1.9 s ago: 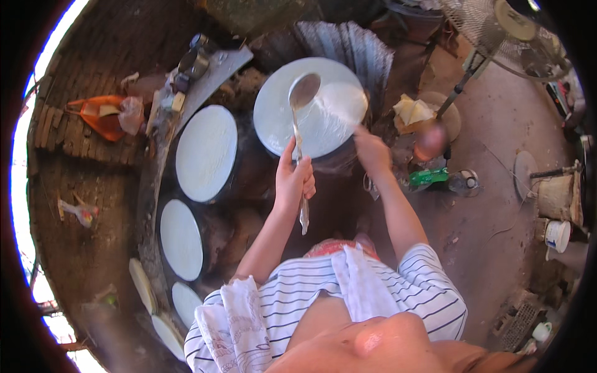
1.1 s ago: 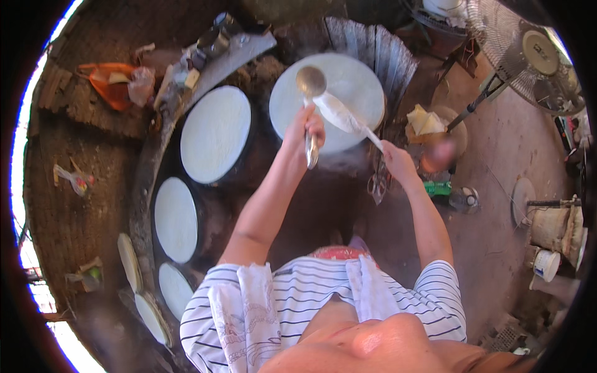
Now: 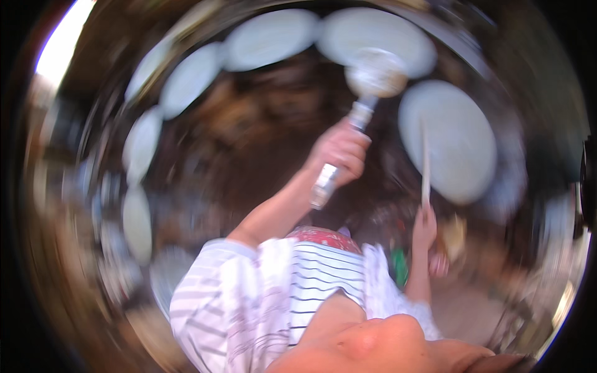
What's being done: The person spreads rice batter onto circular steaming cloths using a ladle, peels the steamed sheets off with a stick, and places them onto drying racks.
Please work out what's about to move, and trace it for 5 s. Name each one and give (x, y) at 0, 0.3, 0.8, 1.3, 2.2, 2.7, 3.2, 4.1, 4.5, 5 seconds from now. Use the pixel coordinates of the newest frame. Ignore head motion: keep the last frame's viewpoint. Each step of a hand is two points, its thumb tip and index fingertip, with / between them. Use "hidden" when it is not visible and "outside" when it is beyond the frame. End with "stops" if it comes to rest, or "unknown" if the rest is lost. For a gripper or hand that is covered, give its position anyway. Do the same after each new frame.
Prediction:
metal ladle: (359, 112) (169, 215) (201, 290) (201, 267) (202, 281) (206, 278) (202, 283) (201, 281) (201, 281) (207, 286)
long spatula with wooden handle: (426, 177) (327, 174) (193, 266) (193, 264) (189, 277) (196, 276) (192, 277) (175, 278) (185, 280) (198, 282)
yellow plastic scraper: hidden hidden (259, 296) (259, 296) (256, 328) (213, 312) (182, 291) (269, 281) (254, 309) (162, 286)
left hand: (351, 120)/(341, 132) (185, 247)/(178, 223) (200, 285)/(200, 287) (216, 262)/(216, 259) (206, 272)/(207, 270) (206, 275)/(208, 276) (206, 276)/(207, 278) (274, 289)/(283, 293) (223, 283)/(227, 286) (204, 281)/(208, 283)
right hand: (425, 210)/(430, 204) (363, 202)/(364, 194) (199, 266)/(203, 265) (249, 305)/(246, 310) (249, 320)/(252, 319) (215, 308)/(215, 307) (180, 293)/(179, 291) (265, 287)/(269, 285) (250, 306)/(253, 309) (166, 293)/(166, 290)

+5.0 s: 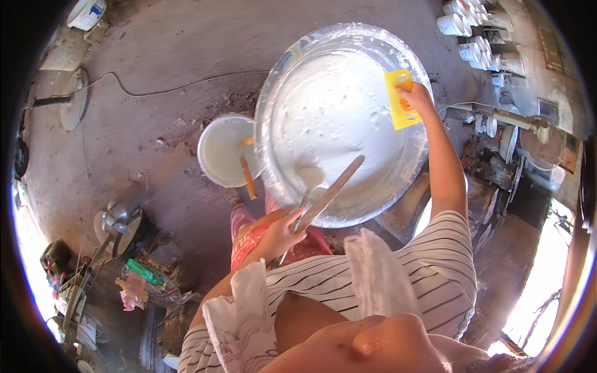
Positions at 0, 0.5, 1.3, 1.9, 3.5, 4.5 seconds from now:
metal ladle: (302, 203) (299, 195) (288, 184) (279, 182) (290, 181) (330, 188)
long spatula with wooden handle: (322, 200) (320, 190) (313, 175) (308, 156) (323, 151) (362, 198)
yellow plastic scraper: (403, 99) (402, 161) (419, 156) (296, 189) (370, 177) hidden
left hand: (305, 236)/(302, 211) (303, 233)/(297, 208) (295, 219)/(288, 191) (293, 206)/(282, 176) (310, 197)/(298, 167) (215, 197)/(205, 187)
right hand: (394, 89)/(395, 88) (398, 154)/(399, 146) (408, 159)/(409, 161) (291, 182)/(287, 186) (366, 164)/(367, 167) (244, 141)/(241, 141)

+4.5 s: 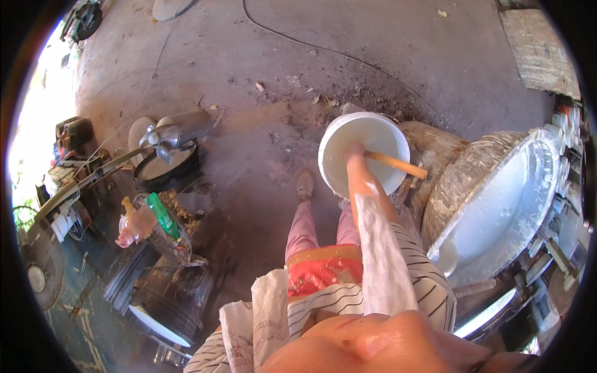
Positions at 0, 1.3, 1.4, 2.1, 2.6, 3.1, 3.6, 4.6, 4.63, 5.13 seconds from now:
metal ladle: (446, 261) (470, 282) (484, 282) (431, 301) (482, 278) (442, 294) stops
long spatula with wooden handle: (471, 289) (510, 250) (514, 257) hidden hidden (441, 268) hidden hidden hidden hidden
yellow plastic scraper: hidden (380, 212) (378, 175) (474, 230) (368, 172) stops
round cooked rice sheet: (443, 356) (443, 356) (443, 356) (443, 356) (443, 356) (443, 356) (424, 363) outside outside outside
left hand: (319, 195)/(312, 175) (465, 292)/(472, 248) (476, 292)/(484, 251) (449, 295)/(452, 273) (440, 297)/(436, 294) (433, 278)/(435, 263) (428, 357)/(426, 360) outside outside outside
right hand: (366, 148)/(360, 144) (417, 228)/(410, 222) (420, 209)/(412, 208) (502, 277)/(502, 261) (446, 301)/(454, 286) (366, 347)/(367, 345) (378, 360)/(378, 355) outside outside outside

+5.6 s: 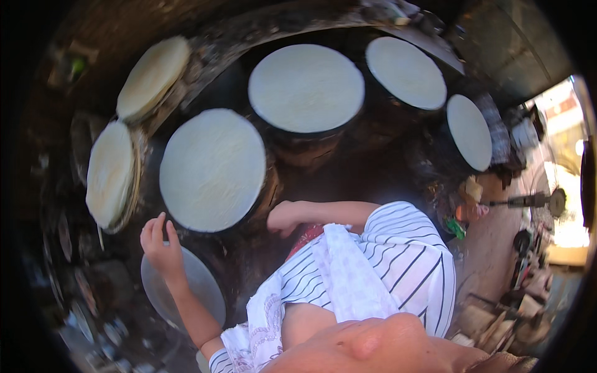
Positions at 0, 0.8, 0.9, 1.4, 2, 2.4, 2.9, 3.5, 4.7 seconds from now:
metal ladle: (339, 367) (339, 367) (367, 368) (359, 369) (342, 372) outside outside outside (203, 355)
long spatula with wooden handle: hidden outside (355, 372) outside outside outside outside outside (270, 325)
left hand: (166, 230)/(160, 221) (349, 360)/(345, 364) (346, 364)/(351, 369) (369, 362)/(360, 370) outside/(341, 372) outside outside outside (206, 366)/(217, 367)
right hand: (267, 240)/(262, 238) (327, 329)/(319, 330) (325, 350)/(324, 347) (335, 367)/(336, 366) (326, 366)/(322, 369) (330, 364)/(326, 365) outside outside (293, 298)/(272, 294)

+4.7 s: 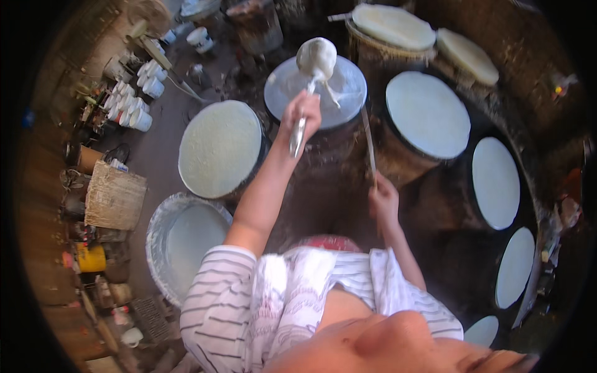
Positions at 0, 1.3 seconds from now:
metal ladle: (309, 91) (298, 71)
long spatula with wooden handle: (372, 163) (345, 79)
left hand: (302, 90)/(297, 102) (302, 78)/(303, 67)
right hand: (368, 194)/(370, 172) (344, 119)/(346, 108)

